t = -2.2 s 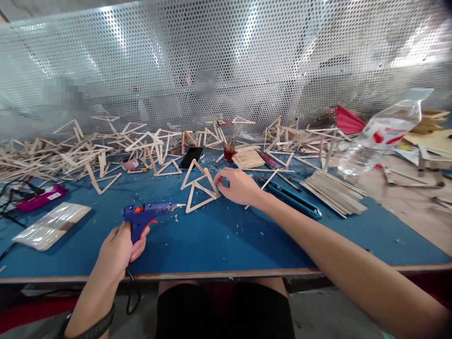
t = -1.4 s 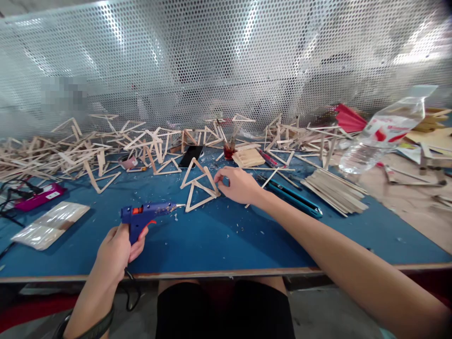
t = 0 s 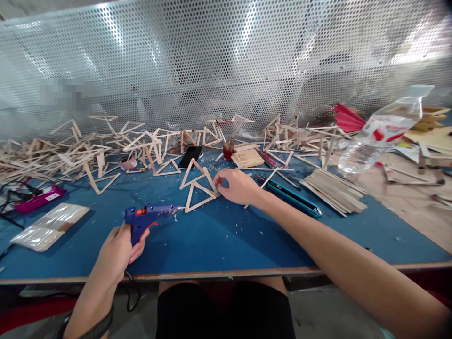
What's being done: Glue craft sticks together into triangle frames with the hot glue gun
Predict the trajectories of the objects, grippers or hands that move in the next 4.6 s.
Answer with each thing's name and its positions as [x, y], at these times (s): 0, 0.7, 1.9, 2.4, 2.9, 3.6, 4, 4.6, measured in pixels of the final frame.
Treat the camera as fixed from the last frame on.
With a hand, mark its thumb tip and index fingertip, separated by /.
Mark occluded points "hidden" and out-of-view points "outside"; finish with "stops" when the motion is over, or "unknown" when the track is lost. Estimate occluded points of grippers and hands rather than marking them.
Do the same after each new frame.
left hand: [141, 218]/[140, 240] [140, 217]/[141, 239] [141, 217]/[152, 233] [140, 219]/[153, 230] [139, 218]/[141, 240] [140, 216]/[154, 228] [142, 216]/[150, 234] [142, 214]/[144, 238]

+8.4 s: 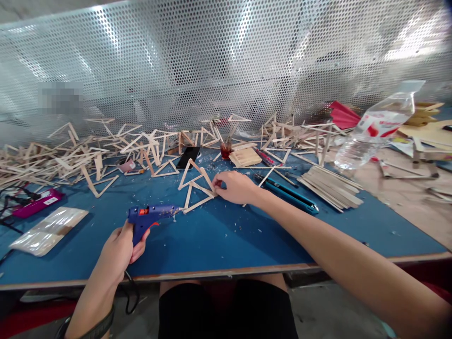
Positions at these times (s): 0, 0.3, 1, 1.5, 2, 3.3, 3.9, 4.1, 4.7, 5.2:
blue hot glue gun: [145, 218] [145, 217] [147, 216] [150, 215] [150, 214] [137, 187] [135, 187] stops
craft stick triangle frame: [198, 196] [198, 196] [198, 196] [198, 196] [198, 196] [199, 196] [199, 195] [199, 195] [199, 195] [206, 189]
left hand: [142, 216]/[145, 239] [142, 215]/[144, 237] [142, 213]/[147, 238] [144, 214]/[148, 236] [144, 214]/[148, 234] [134, 191]/[132, 188] [178, 184]/[175, 177] [192, 187]/[186, 181] [195, 181]/[194, 184] [187, 182]/[189, 180]
right hand: [218, 190]/[214, 190] [218, 190]/[215, 191] [218, 190]/[215, 190] [217, 190]/[215, 191] [218, 190]/[215, 190] [219, 190]/[215, 191] [226, 178]/[222, 177] [229, 182]/[225, 182] [211, 189]/[215, 193] [215, 182]/[221, 187]

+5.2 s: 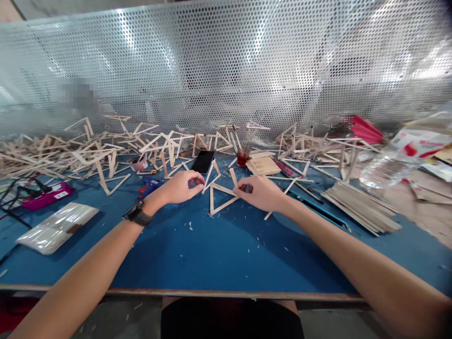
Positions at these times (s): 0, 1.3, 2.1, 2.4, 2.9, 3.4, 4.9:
craft stick triangle frame: [211, 176] [211, 172] [218, 173] stops
left hand: [205, 187]/[205, 186] [211, 190]/[203, 182] [217, 189]/[210, 183] [218, 190]/[212, 182] [218, 190]/[213, 183] stops
right hand: [234, 190]/[239, 196] [233, 191]/[247, 198] [222, 200]/[219, 194] [224, 196]/[221, 200] [222, 194]/[220, 199] [218, 192]/[216, 194] [223, 193]/[225, 200]

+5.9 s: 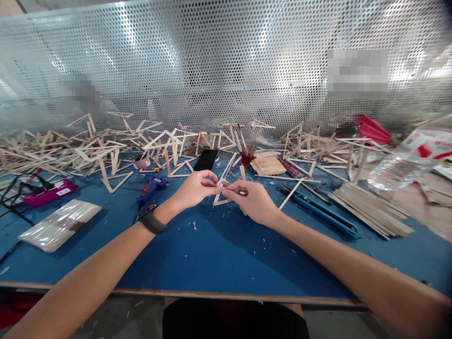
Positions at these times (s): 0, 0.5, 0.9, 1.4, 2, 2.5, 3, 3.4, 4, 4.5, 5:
left hand: [226, 189]/[217, 185] [226, 191]/[218, 187] [224, 199]/[220, 192] [225, 193]/[217, 188] [227, 190]/[218, 185] [227, 189]/[217, 184] [229, 190]/[219, 186] [228, 192]/[221, 189] [229, 189]/[218, 185] [228, 186]/[218, 183] [220, 187]/[219, 178]
right hand: [223, 190]/[225, 195] [224, 192]/[227, 199] [222, 201]/[225, 207] [224, 195]/[225, 201] [228, 190]/[231, 197] [229, 188]/[229, 194] [229, 193]/[228, 198] [231, 196]/[232, 201] [230, 190]/[233, 194] [226, 193]/[225, 202] [229, 190]/[225, 198]

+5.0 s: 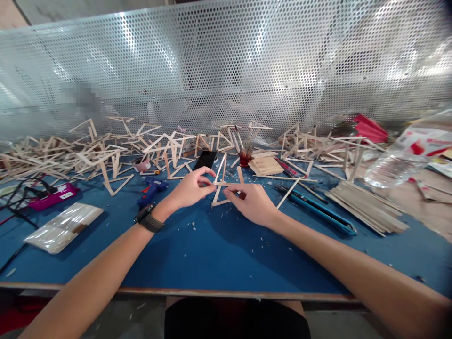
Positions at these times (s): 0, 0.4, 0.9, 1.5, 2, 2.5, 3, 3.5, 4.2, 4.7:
craft stick triangle frame: [221, 170] [216, 170] [213, 166] [208, 163] [213, 167] [208, 177] stops
left hand: [218, 187]/[218, 179] [219, 184]/[224, 185] [220, 186]/[221, 177] [210, 170]/[215, 172] [210, 176]/[213, 177] [206, 178]/[202, 172] [224, 196]/[230, 193] [220, 194]/[219, 199] [215, 190]/[212, 197] [215, 194]/[213, 200]
right hand: [227, 191]/[224, 199] [228, 190]/[222, 195] [228, 190]/[222, 194] [229, 192]/[224, 195] [228, 193]/[225, 197] [228, 192]/[224, 197] [226, 195]/[221, 201] [230, 194]/[224, 198] [240, 198]/[237, 200] [229, 193]/[224, 197]

